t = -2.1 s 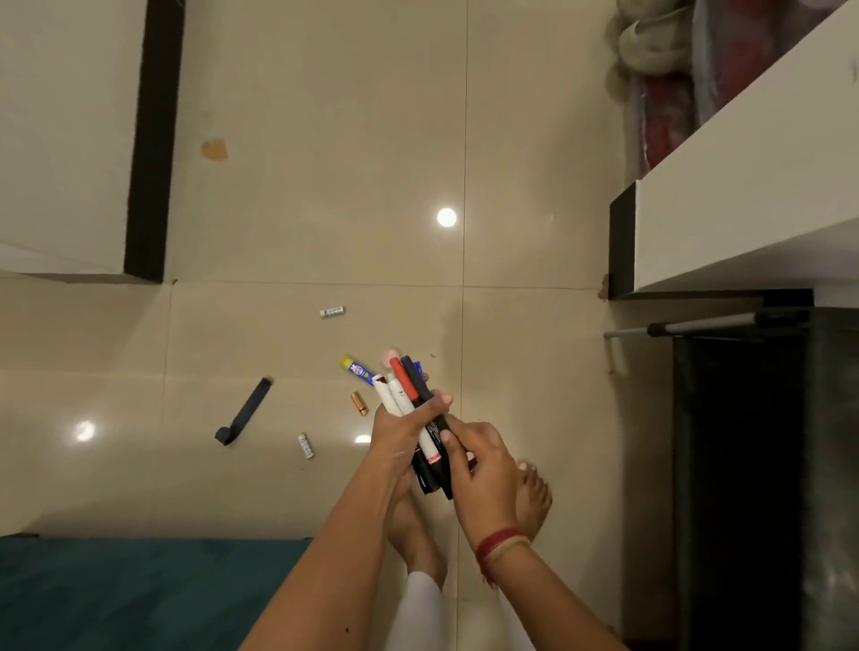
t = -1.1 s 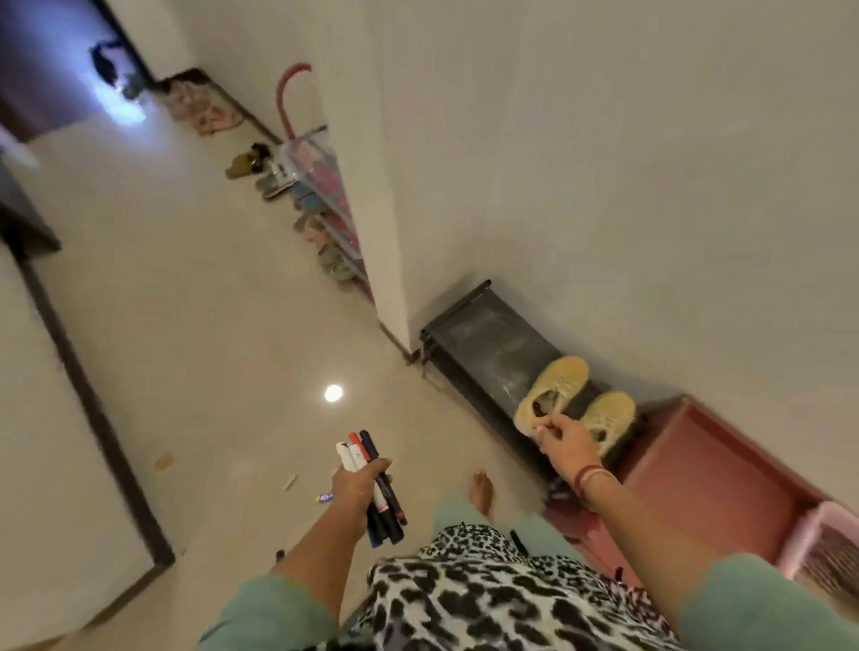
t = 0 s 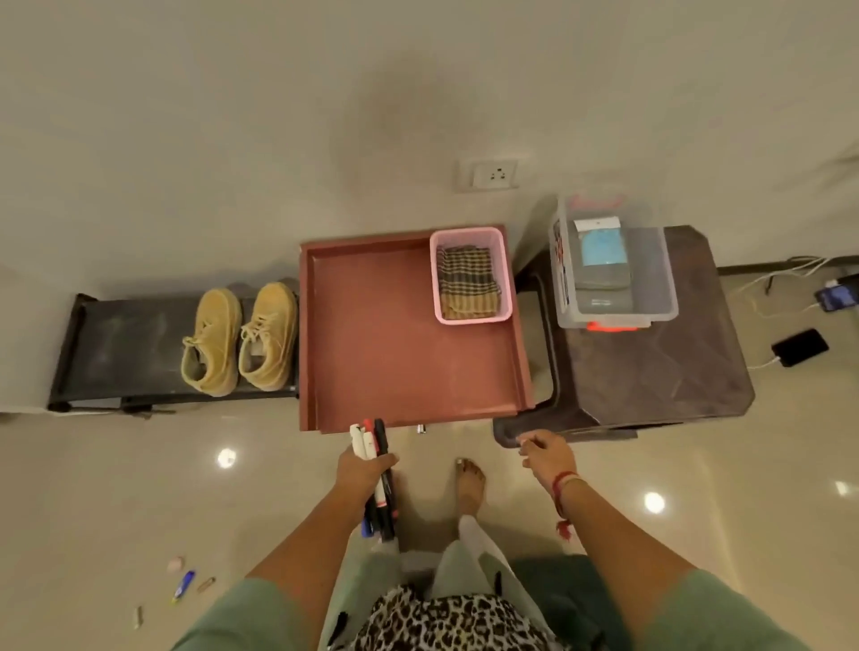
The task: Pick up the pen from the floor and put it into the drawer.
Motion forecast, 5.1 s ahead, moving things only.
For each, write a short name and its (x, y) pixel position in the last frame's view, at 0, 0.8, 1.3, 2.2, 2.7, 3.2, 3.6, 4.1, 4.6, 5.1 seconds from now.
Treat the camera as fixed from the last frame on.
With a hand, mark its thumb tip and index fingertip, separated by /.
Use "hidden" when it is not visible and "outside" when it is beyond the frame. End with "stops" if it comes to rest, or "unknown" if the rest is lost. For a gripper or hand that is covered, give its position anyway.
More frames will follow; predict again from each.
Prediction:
slim black pen: (385, 459) (364, 439) (373, 438) (392, 441) (452, 433) (476, 429) (459, 426) stops
black pen with red cap: (376, 456) (358, 439) (367, 437) (385, 445) (385, 451) (390, 448) (403, 443) (459, 433) (470, 427) (467, 428)
black pen with blue cap: hidden hidden hidden (385, 433) (387, 451) (394, 451) (397, 447) (388, 457) stops
white marker with red band: (377, 483) (358, 450) (367, 451) (379, 458) (382, 464) (387, 459) (394, 457) (383, 465) stops
white marker with black cap: (364, 477) (342, 462) (353, 459) (371, 468) (372, 474) (374, 468) (383, 464) (372, 475) stops
reddish-brown wooden drawer: (420, 424) (425, 434) (427, 438) (421, 450) stops
left hand: (395, 460)/(381, 455) (366, 436)/(355, 436) (381, 435)/(367, 430) (396, 451)/(395, 448) (396, 451)/(395, 445) (389, 451)/(396, 438) (410, 446)/(408, 445) (389, 458)/(394, 448) (387, 454)/(388, 450) (392, 452)/(391, 450)

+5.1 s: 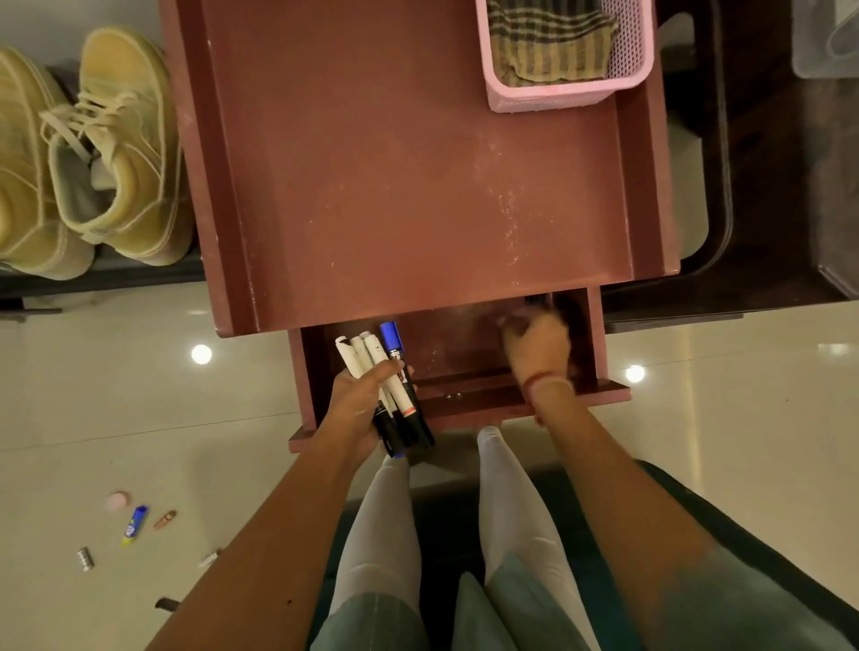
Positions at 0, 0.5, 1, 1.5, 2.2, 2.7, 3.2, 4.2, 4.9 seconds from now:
black pen with blue cap: (407, 380) (424, 387) (523, 315) (532, 313) stops
white marker with red band: (399, 392) (411, 399) (420, 387) (429, 368) (520, 322) (526, 318) stops
white marker with black cap: (383, 391) (397, 394) (408, 386) (411, 370) (412, 379) (447, 357) (515, 315) stops
white marker with blue cap: (376, 399) (386, 401) (397, 391) (399, 379) (400, 390) (408, 368) (406, 370) (497, 324) (502, 322)
white marker with black cap: (369, 395) (379, 405) (382, 391) (390, 383) (388, 386) (392, 373) (392, 372) (407, 366) (464, 347)
left hand: (404, 365)/(402, 361) (419, 362)/(418, 363) (407, 366)/(414, 350) (429, 353)/(423, 350) (412, 362)/(413, 350) (416, 333)/(415, 332) (399, 339)/(408, 331) (399, 330)/(410, 329) (420, 324)/(418, 322)
right hand: (505, 323)/(512, 320) (419, 396)/(420, 396) (519, 323)/(526, 324) (418, 389)/(422, 380) (509, 327)/(528, 329) (435, 375)/(444, 367) (501, 329)/(521, 329) (497, 336)/(505, 334) (461, 357)/(466, 360)

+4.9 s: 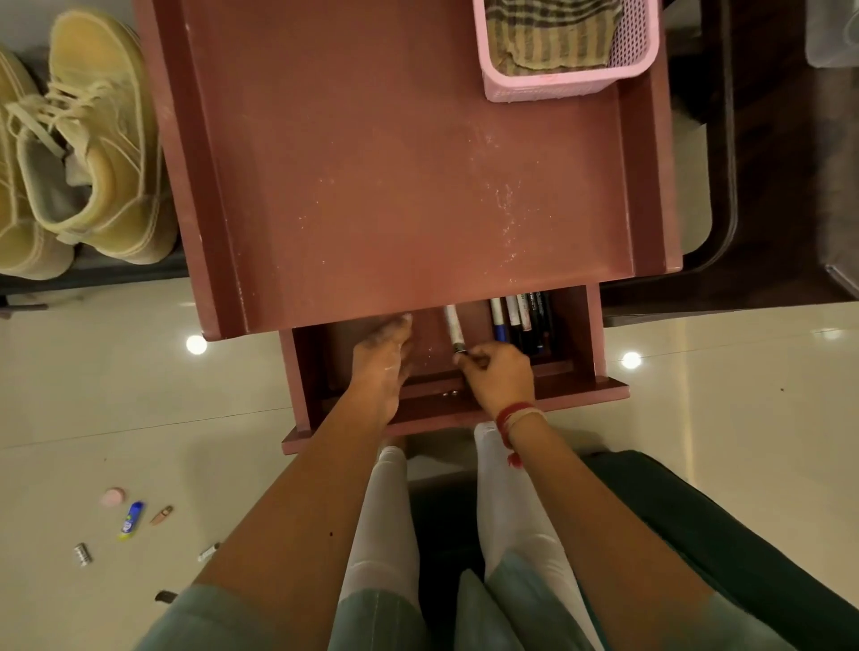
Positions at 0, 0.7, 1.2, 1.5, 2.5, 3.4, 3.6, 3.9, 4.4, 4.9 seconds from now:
white marker with black cap: (459, 345) (486, 322) (475, 367) (475, 367) hidden hidden hidden hidden hidden hidden
white battery: (82, 553) (82, 553) (82, 553) (82, 553) (82, 553) (82, 553) (82, 553) (80, 561) (156, 583) (199, 593)
black curled strap: (165, 596) (165, 596) (165, 596) (165, 596) (165, 596) (165, 596) (165, 596) (165, 596) (165, 596) (180, 618)
left hand: (413, 322)/(411, 320) (346, 352)/(351, 347) outside outside outside outside (104, 610)/(112, 601) (127, 582)/(130, 577) (157, 611)/(149, 603) (195, 627)/(195, 606)
right hand: (456, 354)/(461, 358) (480, 332)/(495, 349) (399, 474)/(406, 494) (321, 256)/(284, 277) outside outside (50, 570)/(51, 566) (76, 558)/(78, 554) (102, 604)/(106, 605) (169, 597)/(164, 597)

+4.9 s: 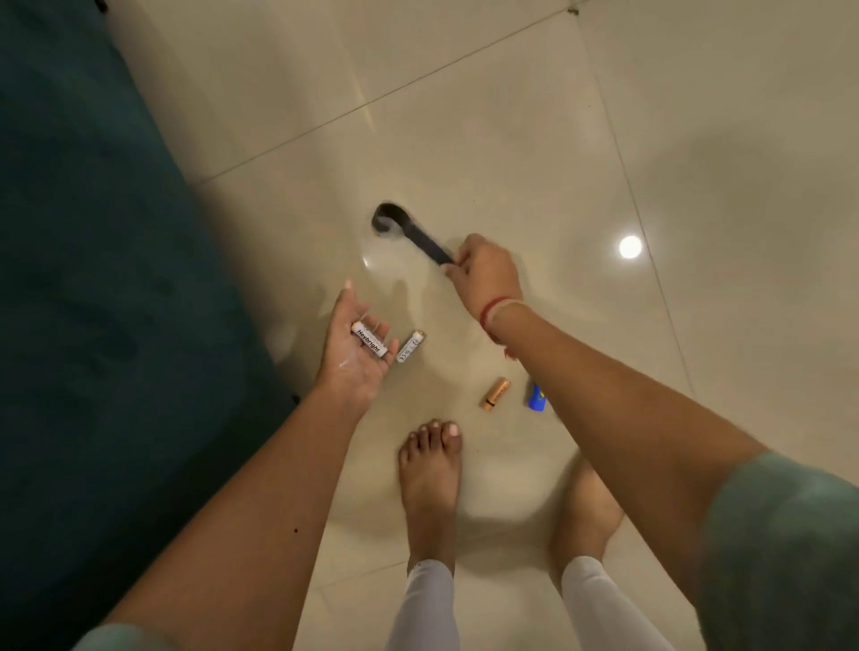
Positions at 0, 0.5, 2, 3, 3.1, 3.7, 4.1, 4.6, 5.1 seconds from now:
white battery: (369, 338) (362, 356) (427, 400) (485, 379) (490, 377) (474, 396) outside hidden hidden
copper-colored battery: (495, 393) (495, 393) (470, 383) hidden hidden hidden hidden hidden hidden
black curled strap: (416, 236) (354, 363) (427, 379) (465, 364) (473, 349) (466, 364) outside hidden hidden
blue and yellow glue stick: (537, 397) (537, 397) (537, 397) (475, 380) (459, 389) (447, 393) (638, 590) hidden hidden
small round pink container: (575, 411) (575, 411) (575, 411) (575, 411) (575, 411) (587, 389) outside hidden hidden
left hand: (355, 282)/(374, 304) (363, 334)/(362, 331) (464, 343)/(449, 370) (515, 342)/(493, 362) (524, 338)/(496, 366) (517, 351)/(491, 362) unknown
right hand: (447, 264)/(456, 261) (424, 359)/(416, 355) (464, 395)/(470, 377) (484, 391)/(493, 378) (481, 400)/(474, 386) (579, 383)/(607, 362) unknown

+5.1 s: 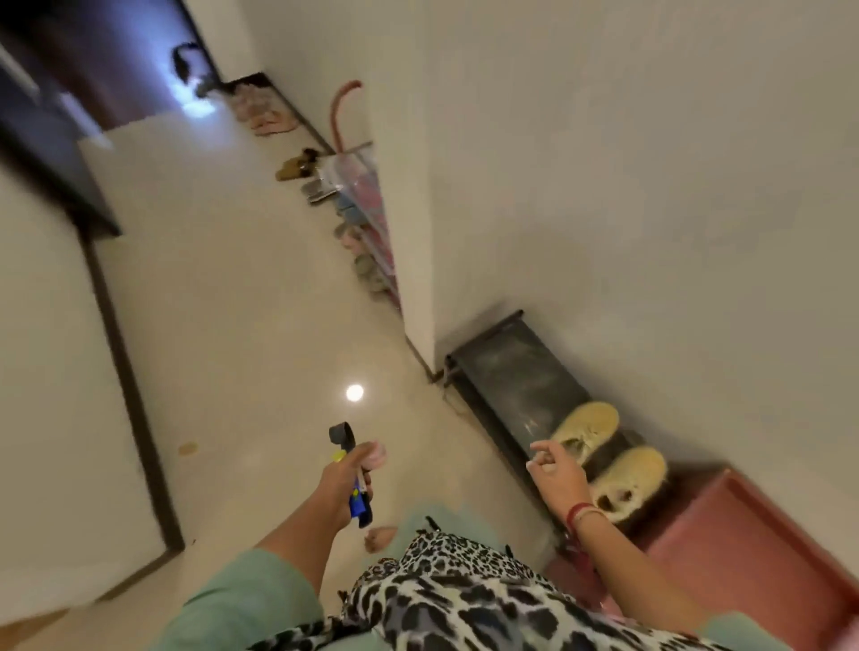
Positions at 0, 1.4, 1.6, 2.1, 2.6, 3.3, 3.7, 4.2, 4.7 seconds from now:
white battery: (361, 482) outside outside outside outside outside outside outside outside
black curled strap: (353, 467) outside outside outside outside outside outside outside outside
blue and yellow glue stick: (350, 486) outside outside outside outside outside outside outside outside
small round pink container: (374, 455) outside outside outside outside outside stops
left hand: (376, 446)/(373, 460) outside outside outside outside outside outside outside outside
right hand: (531, 466)/(530, 453) outside outside outside outside outside outside outside outside

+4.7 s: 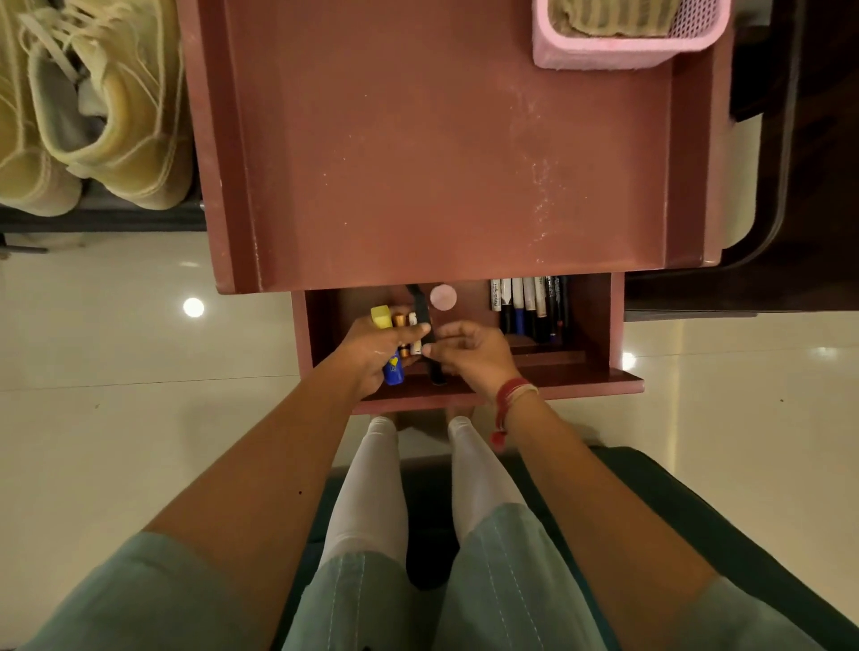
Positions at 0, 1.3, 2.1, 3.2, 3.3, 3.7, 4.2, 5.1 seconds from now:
reddish-brown wooden drawer: (462, 340) (462, 340) (462, 340) (462, 340) (462, 340) (462, 340) (462, 340) (463, 310)
white battery: (415, 334) (408, 335) (487, 288) (487, 288) (487, 288) (487, 288) (487, 288) hidden
copper-colored battery: (400, 330) (382, 338) (408, 316) (476, 291) (476, 291) (476, 291) (476, 291) hidden
black curled strap: (427, 333) hidden hidden (425, 301) stops
blue and yellow glue stick: (388, 346) (374, 354) (386, 335) (422, 321) (427, 321) (468, 303) (460, 305) hidden
left hand: (429, 327)/(423, 316) (414, 330)/(412, 320) (425, 314)/(416, 310) (417, 299)/(422, 299) (428, 300)/(428, 298) (417, 288)/(409, 290) (365, 326)/(368, 324) (258, 351)/(354, 344)
right hand: (421, 352)/(431, 336) (404, 355)/(410, 328) (445, 314)/(451, 308) (467, 313)/(467, 306) (431, 345)/(432, 328) (457, 320)/(472, 314) (495, 310)/(498, 308) (638, 339)/(555, 333)

